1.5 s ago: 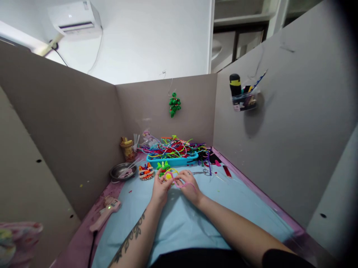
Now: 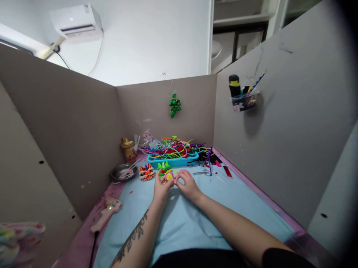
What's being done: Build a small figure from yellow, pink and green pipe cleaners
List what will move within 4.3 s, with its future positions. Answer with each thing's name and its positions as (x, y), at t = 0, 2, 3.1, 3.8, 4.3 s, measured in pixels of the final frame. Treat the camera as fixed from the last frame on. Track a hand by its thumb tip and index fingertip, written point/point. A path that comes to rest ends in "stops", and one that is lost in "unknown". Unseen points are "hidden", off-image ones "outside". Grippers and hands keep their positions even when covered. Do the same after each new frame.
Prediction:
pink and yellow pipe cleaner figure: (169, 177) (177, 173) (174, 178) (177, 173) (174, 175)
right hand: (175, 181)/(174, 180) (181, 173)/(180, 175) (178, 175)/(179, 175) (181, 171)/(180, 177) (178, 175)/(176, 177)

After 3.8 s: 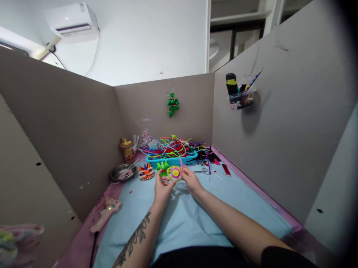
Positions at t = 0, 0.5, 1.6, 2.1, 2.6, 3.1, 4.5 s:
pink and yellow pipe cleaner figure: (176, 173) (173, 174) (172, 179) (172, 179) (171, 180) (172, 178) (156, 171)
left hand: (175, 180)/(162, 170) (175, 179)/(162, 167) (177, 181)/(167, 169) (176, 182)/(168, 170) (176, 181)/(167, 170) (176, 180)/(168, 171) (161, 170)/(154, 170)
right hand: (180, 170)/(179, 176) (177, 174)/(175, 176) (176, 178)/(178, 180) (177, 178)/(178, 182) (176, 178)/(179, 182) (178, 177)/(178, 179) (161, 168)/(161, 168)

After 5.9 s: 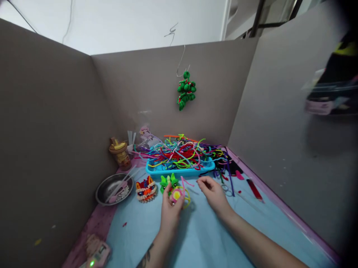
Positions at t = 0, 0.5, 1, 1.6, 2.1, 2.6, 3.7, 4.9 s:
pink and yellow pipe cleaner figure: (177, 195) (185, 176) (177, 188) (175, 188) (174, 188) (172, 187) (178, 190) (172, 188)
left hand: (182, 194)/(171, 184) (194, 176)/(180, 166) (183, 186)/(172, 179) (181, 188)/(170, 178) (181, 188)/(170, 179) (177, 186)/(169, 180) (183, 190)/(177, 183) (178, 188)/(170, 183)
right hand: (198, 182)/(197, 184) (197, 164)/(196, 168) (186, 182)/(184, 182) (184, 190)/(181, 192) (180, 200)/(176, 188) (181, 197)/(180, 200) (185, 187)/(183, 190) (183, 199)/(182, 201)

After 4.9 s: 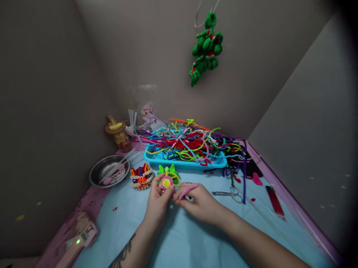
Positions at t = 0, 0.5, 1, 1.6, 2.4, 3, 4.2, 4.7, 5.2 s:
pink and yellow pipe cleaner figure: (167, 183) (171, 184) (173, 186) (174, 187) (180, 180) (178, 183) (172, 185) (178, 187) (176, 186)
left hand: (174, 185)/(166, 176) (176, 188)/(169, 175) (180, 191)/(171, 176) (181, 192)/(173, 177) (169, 184)/(161, 176) (178, 190)/(165, 175) (179, 190)/(158, 172) (183, 195)/(169, 174) (183, 193)/(169, 177)
right hand: (178, 200)/(175, 204) (181, 189)/(180, 188) (181, 184)/(181, 180) (180, 183)/(178, 180) (186, 175)/(189, 182) (183, 179)/(185, 184) (179, 182)/(179, 187) (192, 175)/(186, 174) (193, 175)/(188, 175)

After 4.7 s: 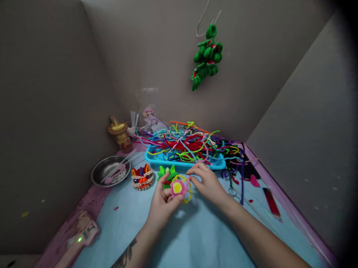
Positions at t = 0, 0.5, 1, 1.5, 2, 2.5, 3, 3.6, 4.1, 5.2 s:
pink and yellow pipe cleaner figure: (178, 188) (176, 187) (174, 184) (169, 181) (169, 181) (170, 181) (169, 181) (168, 181) (174, 185) (175, 185)
left hand: (184, 195)/(169, 175) (183, 193)/(170, 177) (179, 190)/(168, 176) (173, 185)/(166, 175) (174, 186)/(166, 176) (175, 186)/(166, 176) (174, 186)/(166, 175) (173, 185)/(163, 176) (179, 191)/(170, 180) (181, 193)/(174, 182)
right hand: (192, 176)/(186, 175) (193, 175)/(188, 175) (183, 191)/(178, 176) (180, 203)/(177, 173) (177, 198)/(178, 169) (179, 188)/(182, 180) (181, 186)/(183, 186) (177, 214)/(179, 216) (182, 186)/(178, 182) (180, 186)/(178, 185)

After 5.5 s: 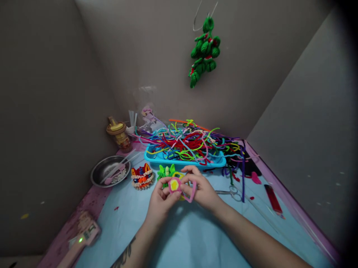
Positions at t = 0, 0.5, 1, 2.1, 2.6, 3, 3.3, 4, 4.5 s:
pink and yellow pipe cleaner figure: (175, 185) (168, 181) (180, 190) (176, 185) (178, 177) (173, 178) (175, 179) (190, 199) (182, 214)
left hand: (180, 192)/(173, 182) (174, 187)/(166, 177) (186, 198)/(178, 185) (182, 193)/(173, 179) (177, 189)/(177, 187) (175, 187)/(174, 193) (175, 188)/(175, 189) (153, 185)/(156, 185) (186, 228)/(176, 205)
right hand: (179, 187)/(179, 187) (184, 183)/(177, 180) (189, 176)/(190, 181) (182, 184)/(183, 188) (185, 179)/(182, 183) (179, 184)/(178, 187) (179, 185)/(181, 187) (195, 206)/(193, 202) (189, 225)/(189, 221)

